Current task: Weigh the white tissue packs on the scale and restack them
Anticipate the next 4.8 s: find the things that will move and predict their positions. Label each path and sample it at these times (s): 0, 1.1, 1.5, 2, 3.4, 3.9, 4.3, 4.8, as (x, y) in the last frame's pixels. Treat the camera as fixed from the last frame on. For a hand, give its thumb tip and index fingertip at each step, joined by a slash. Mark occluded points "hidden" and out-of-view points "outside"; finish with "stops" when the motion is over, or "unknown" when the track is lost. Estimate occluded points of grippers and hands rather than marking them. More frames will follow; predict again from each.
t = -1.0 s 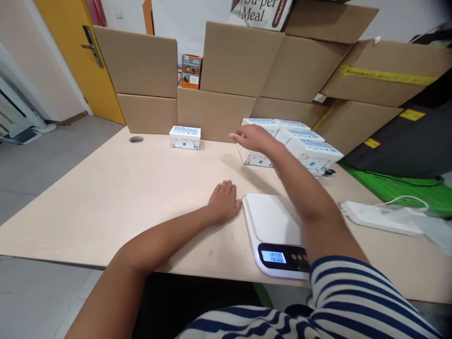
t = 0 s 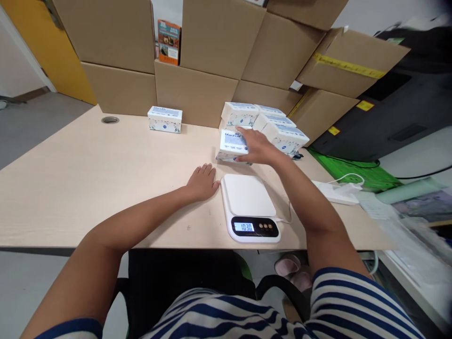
white tissue pack: (234, 147) (265, 184) stops
right hand: (236, 162)/(235, 129) (291, 163)/(284, 135) (306, 153)/(271, 147) (301, 150)/(269, 156) (301, 152)/(272, 156) (329, 158)/(295, 145) (301, 184)/(282, 160) (295, 187)/(271, 165)

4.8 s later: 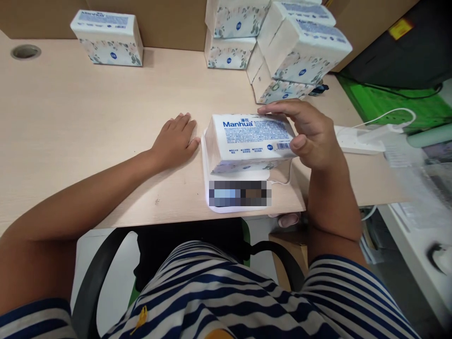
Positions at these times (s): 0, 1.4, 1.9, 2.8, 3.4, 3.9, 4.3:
white tissue pack: (251, 142) (243, 142) (143, 33) (96, 5) stops
white tissue pack: (237, 17) (237, 17) (237, 17) (237, 17) (213, 20) (207, 27) outside
left hand: (198, 139)/(198, 123) (199, 139)/(195, 123) (196, 145)/(192, 131) stops
right hand: (292, 148)/(260, 112) (252, 177)/(246, 99) (156, 73)/outside outside (190, 38)/(217, 1) (186, 53)/(196, 12) (202, 54)/outside

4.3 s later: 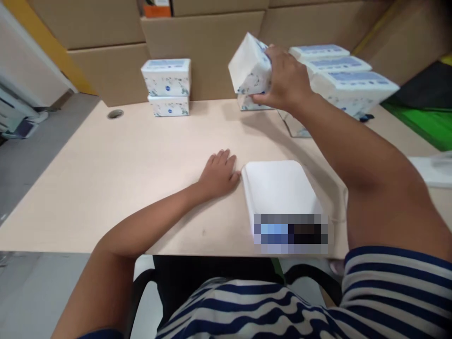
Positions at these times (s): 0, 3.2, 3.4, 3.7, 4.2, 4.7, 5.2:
white tissue pack: (252, 66) (303, 170) (301, 178) (288, 179) (175, 127) (164, 119) (163, 116)
right hand: (246, 102)/(257, 53) (429, 185)/(360, 121) (335, 216)/(341, 142) (298, 196)/(302, 159) (188, 140)/(185, 116) (169, 131)/(174, 109) (228, 66)/(237, 76)

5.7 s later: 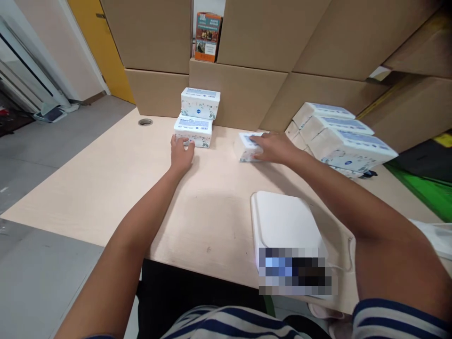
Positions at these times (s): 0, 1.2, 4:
white tissue pack: (193, 131) (208, 131) (208, 131)
white tissue pack: (253, 147) (295, 208) hidden
left hand: (193, 142)/(188, 140) (251, 234)/(255, 203) unknown
right hand: (248, 155)/(252, 138) (315, 235)/(317, 188) unknown

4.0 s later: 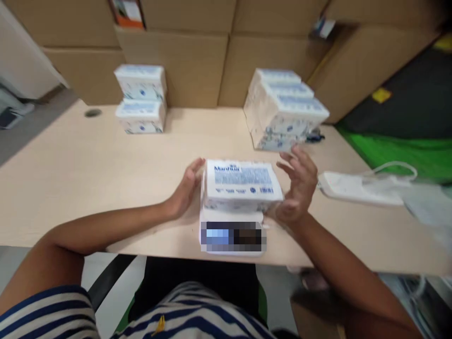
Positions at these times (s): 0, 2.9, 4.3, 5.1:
white tissue pack: (291, 114) (289, 98) (242, 170) (245, 170)

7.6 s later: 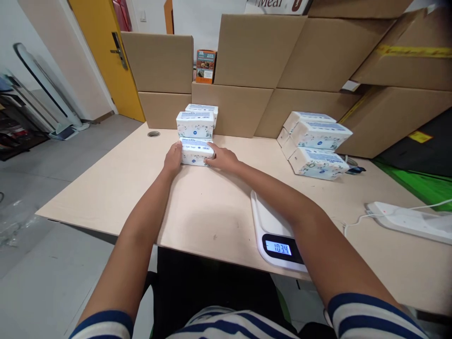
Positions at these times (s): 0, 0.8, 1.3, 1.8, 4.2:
white tissue pack: (197, 153) (193, 148) (190, 146) stops
white tissue pack: (319, 163) (319, 163) (316, 159) (312, 166) (310, 191)
right hand: (204, 161)/(207, 143) (226, 165)/(224, 144) (300, 173)/(310, 150) (305, 180)/(305, 149) (427, 209)/(410, 167)

